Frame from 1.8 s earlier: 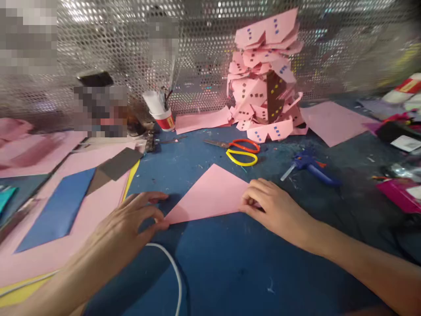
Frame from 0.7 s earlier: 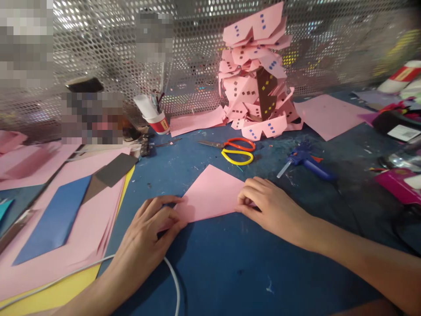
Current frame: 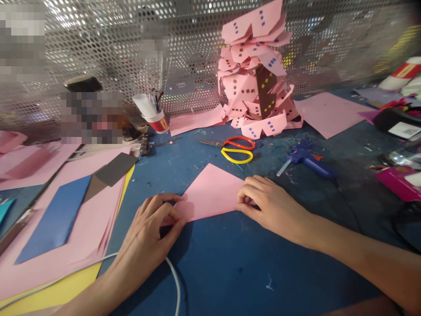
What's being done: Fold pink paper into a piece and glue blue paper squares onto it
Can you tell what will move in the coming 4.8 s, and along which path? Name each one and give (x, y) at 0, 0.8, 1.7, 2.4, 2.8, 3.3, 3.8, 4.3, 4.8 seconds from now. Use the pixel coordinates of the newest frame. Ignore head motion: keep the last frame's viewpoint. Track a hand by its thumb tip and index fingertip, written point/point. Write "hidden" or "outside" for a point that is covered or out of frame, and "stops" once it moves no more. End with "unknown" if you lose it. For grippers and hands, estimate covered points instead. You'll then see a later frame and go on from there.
left hand: (182, 219)/(177, 224) (179, 218)/(173, 226) (169, 220)/(164, 227) (163, 222)/(156, 228) (158, 222)/(153, 231) (155, 224)/(146, 233) (171, 222)/(176, 213) (196, 213)/(192, 218) (198, 213)/(200, 215)

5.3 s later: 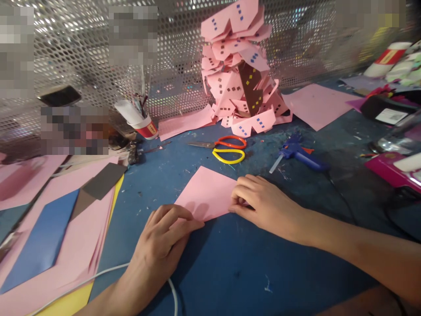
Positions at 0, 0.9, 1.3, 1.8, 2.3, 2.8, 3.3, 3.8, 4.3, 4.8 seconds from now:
left hand: (188, 226)/(204, 224) (188, 231)/(203, 227) (188, 233)/(200, 228) (182, 235)/(195, 229) (173, 239)/(190, 232) (167, 241)/(185, 232) (161, 243)/(175, 235) (149, 246)/(165, 239) (203, 239)/(215, 219) (204, 241)/(214, 218)
right hand: (234, 203)/(240, 208) (234, 205)/(241, 209) (233, 205)/(240, 208) (233, 205)/(240, 208) (234, 204)/(241, 208) (234, 204)/(240, 209) (235, 204)/(241, 209) (235, 204)/(240, 208) (238, 204)/(240, 207) (248, 201)/(248, 203)

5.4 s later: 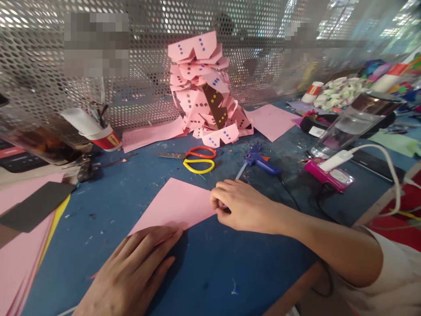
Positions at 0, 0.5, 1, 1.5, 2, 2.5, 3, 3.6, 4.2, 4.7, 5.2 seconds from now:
left hand: (173, 261)/(183, 231) (172, 262)/(182, 231) (172, 261)/(182, 231) (171, 261)/(181, 233) (172, 258)/(183, 231) (171, 254)/(185, 230) (173, 254)/(185, 230) (170, 252)/(184, 230) (159, 254)/(175, 236) (157, 250)/(171, 235) (157, 248)/(167, 239)
right hand: (224, 208)/(220, 209) (230, 204)/(225, 206) (235, 201)/(230, 204) (242, 199)/(233, 201) (221, 210)/(218, 212) (201, 217)/(204, 217) (195, 222)/(195, 218) (212, 216)/(202, 216) (215, 216)/(206, 219) (225, 213)/(215, 223) (214, 217)/(212, 223)

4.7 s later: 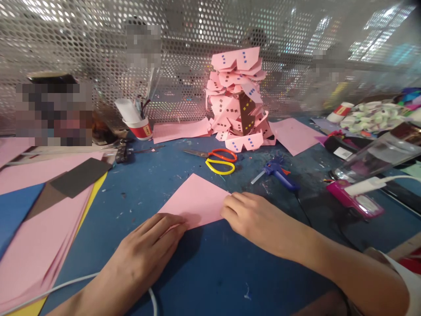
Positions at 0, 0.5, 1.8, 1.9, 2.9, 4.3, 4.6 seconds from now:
left hand: (179, 237)/(192, 227) (178, 236)/(187, 230) (181, 225)/(179, 227) (180, 224)/(178, 227) (168, 224)/(163, 224) (149, 226)/(146, 232) (148, 228)/(146, 232)
right hand: (244, 217)/(234, 224) (234, 218)/(230, 223) (221, 213)/(226, 216) (221, 210)/(227, 214) (222, 209)/(230, 211) stops

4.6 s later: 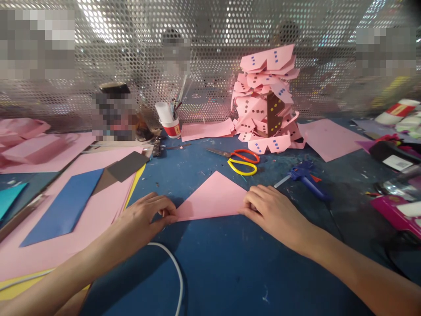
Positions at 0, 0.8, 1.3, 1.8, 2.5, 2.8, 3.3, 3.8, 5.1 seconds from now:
left hand: (175, 214)/(173, 218) (172, 214)/(169, 217) (175, 214)/(170, 217) (172, 217)/(179, 221) (193, 214)/(189, 214) (195, 214)/(197, 214) (190, 223)/(206, 217) (203, 232)/(213, 213) (201, 235)/(211, 213)
right hand: (243, 207)/(251, 212) (243, 206)/(251, 212) (243, 207)/(252, 213) (242, 207)/(250, 211) (241, 209)/(251, 212) (241, 208)/(250, 211) (241, 207)/(251, 211) (240, 208)/(250, 210) (253, 207)/(256, 210)

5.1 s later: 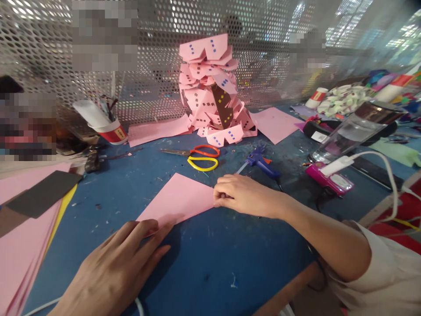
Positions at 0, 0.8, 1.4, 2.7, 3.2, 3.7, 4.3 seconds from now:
right hand: (215, 202)/(219, 204) (222, 198)/(227, 201) (222, 199)/(231, 197) (230, 197)/(240, 194) (235, 195)/(242, 194) (238, 194)/(241, 194) (194, 217)/(194, 218)

